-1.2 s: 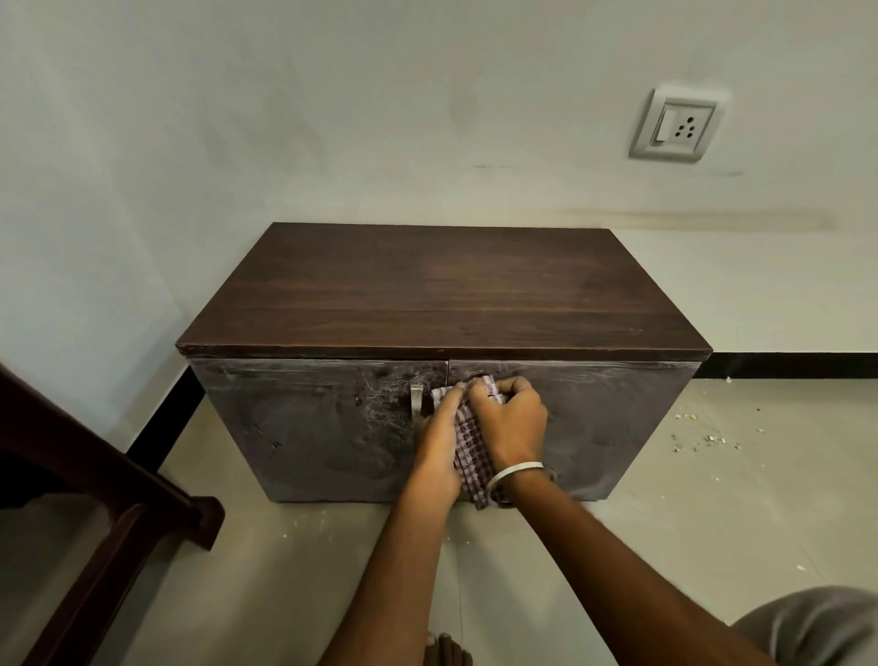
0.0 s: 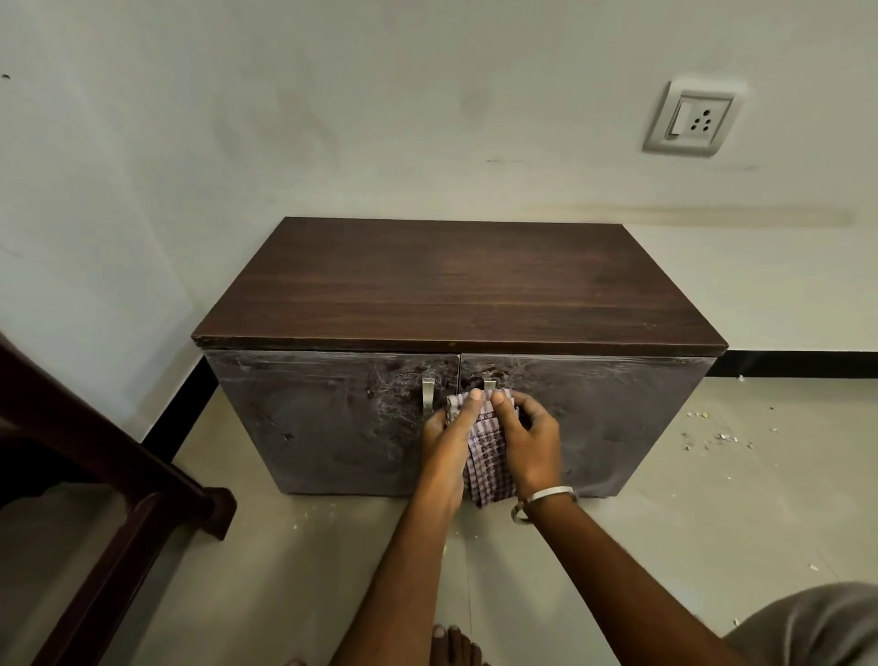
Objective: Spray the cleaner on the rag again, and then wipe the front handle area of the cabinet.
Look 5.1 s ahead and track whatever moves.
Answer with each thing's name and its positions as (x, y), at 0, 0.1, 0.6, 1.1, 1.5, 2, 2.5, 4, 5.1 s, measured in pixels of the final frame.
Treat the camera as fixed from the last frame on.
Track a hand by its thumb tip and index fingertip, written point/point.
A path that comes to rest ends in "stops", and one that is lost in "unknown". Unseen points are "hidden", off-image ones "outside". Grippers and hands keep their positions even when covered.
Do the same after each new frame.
checkered cloth rag: (484, 446) (488, 443) (483, 468) (478, 462) (479, 466) (478, 468) (433, 474) (416, 452) (416, 465)
left hand: (483, 397)/(487, 402) (484, 395)/(487, 398) (480, 420)/(477, 428) (476, 418)/(471, 422) (479, 418)/(467, 427) (477, 420)/(469, 430) (438, 424)/(439, 431) (417, 410)/(418, 414) (425, 419)/(411, 426)
right hand: (498, 395)/(493, 392) (500, 389)/(495, 387) (496, 421)/(491, 418) (495, 421)/(498, 408) (496, 419)/(504, 416) (493, 420)/(502, 420) (452, 423)/(463, 416) (438, 409)/(444, 405) (436, 422)/(443, 418)

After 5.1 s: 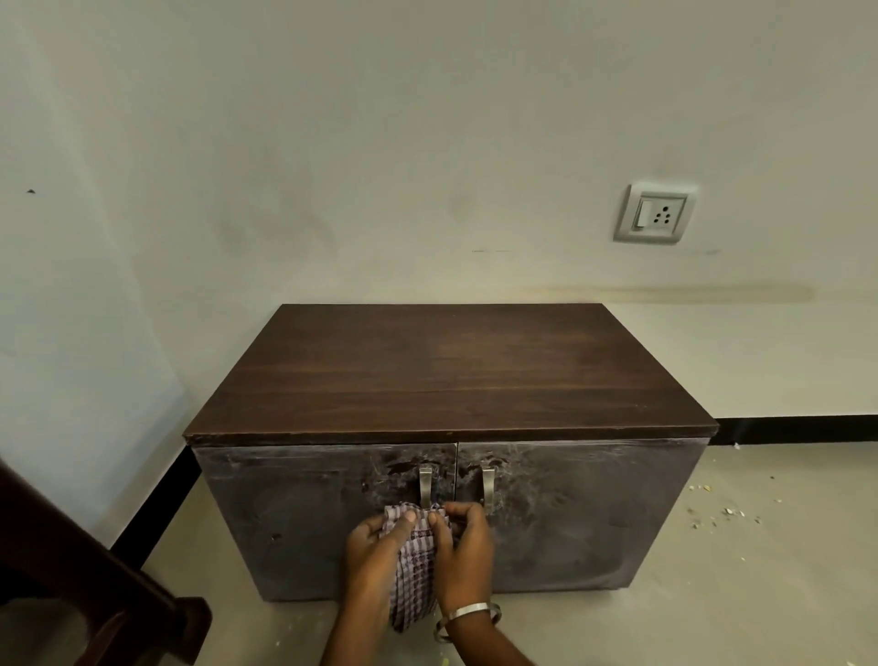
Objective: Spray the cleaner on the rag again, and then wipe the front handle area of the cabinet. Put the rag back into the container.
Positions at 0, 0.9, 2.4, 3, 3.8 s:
checkered cloth rag: (413, 564) (406, 563) (325, 495) outside outside
left hand: (421, 511)/(406, 518) (415, 511)/(411, 514) (311, 451)/(316, 462) outside unknown
right hand: (433, 514)/(440, 510) (433, 507)/(440, 504) (300, 525)/(340, 494) outside outside

